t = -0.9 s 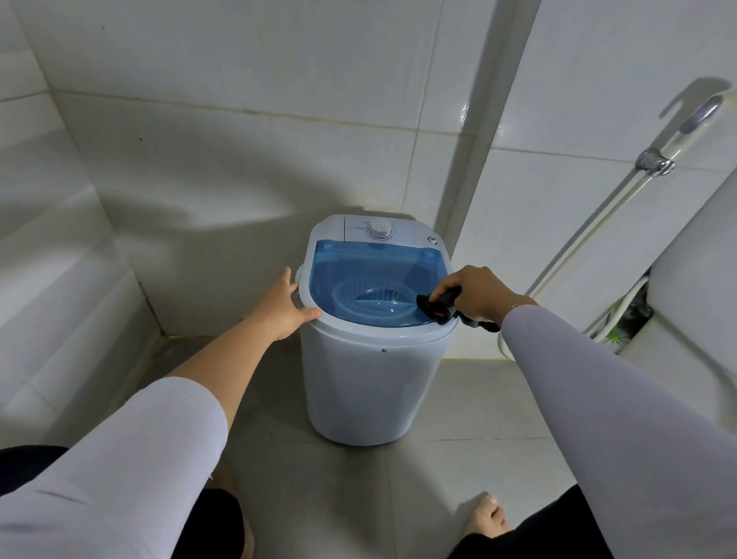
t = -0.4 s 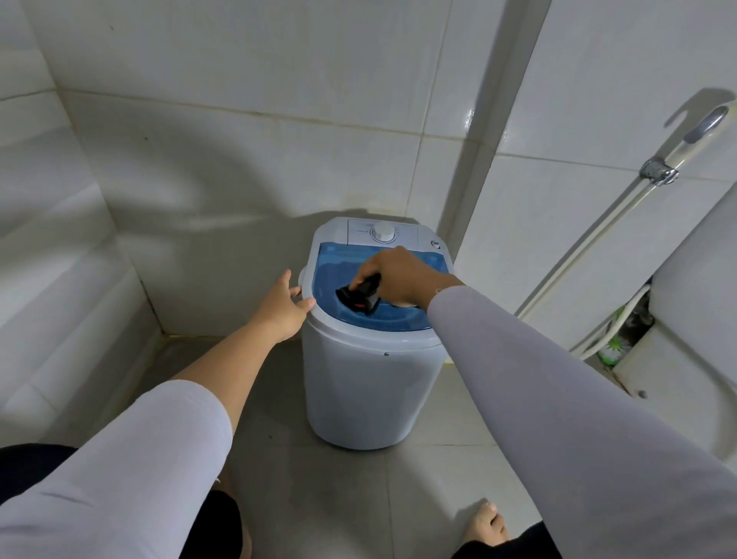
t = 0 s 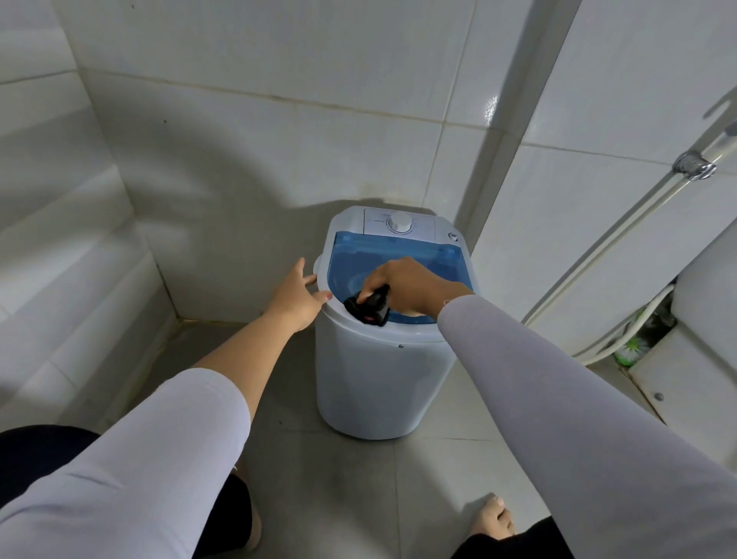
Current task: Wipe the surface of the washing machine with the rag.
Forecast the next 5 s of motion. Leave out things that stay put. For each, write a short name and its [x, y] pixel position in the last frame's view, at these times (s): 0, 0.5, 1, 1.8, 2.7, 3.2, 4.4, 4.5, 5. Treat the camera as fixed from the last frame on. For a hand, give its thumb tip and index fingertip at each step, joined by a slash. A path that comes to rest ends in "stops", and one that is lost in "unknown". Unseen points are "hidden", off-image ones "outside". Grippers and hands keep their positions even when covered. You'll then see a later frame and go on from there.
dark gray rag: [368, 308] [407, 320] [445, 326] [424, 261] [388, 277] [392, 286] [453, 304] [454, 298] [417, 282]
left hand: [329, 290]/[298, 255] [328, 290]/[298, 256] [327, 289]/[303, 255] [342, 273]/[323, 245] [342, 269]/[319, 241] [341, 269]/[317, 240] [342, 271]/[323, 248] [341, 271]/[326, 250] [396, 268]/[383, 248]
right hand: [390, 295]/[359, 298] [428, 304]/[395, 312] [472, 309]/[434, 319] [442, 269]/[422, 241] [392, 281]/[380, 262] [387, 287]/[376, 293] [432, 281]/[418, 282] [433, 271]/[420, 268] [416, 247]/[418, 248]

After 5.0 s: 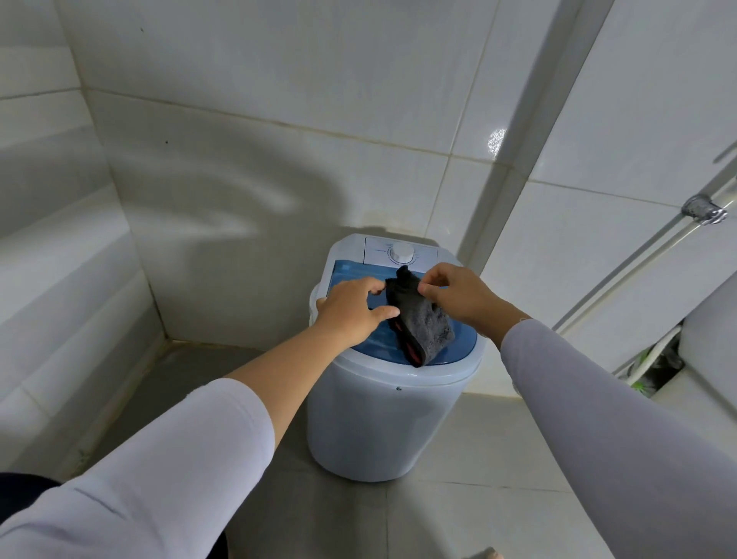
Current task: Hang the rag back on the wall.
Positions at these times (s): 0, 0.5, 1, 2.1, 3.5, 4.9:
dark gray rag: [418, 319] [417, 321] [432, 265] [320, 250] outside outside
left hand: [397, 304]/[384, 281] [407, 297]/[413, 278] [422, 212]/[418, 226] [359, 175]/[337, 146] outside outside
right hand: [419, 283]/[421, 284] [438, 325]/[444, 323] [456, 203]/[455, 210] [349, 135]/[335, 134] outside outside

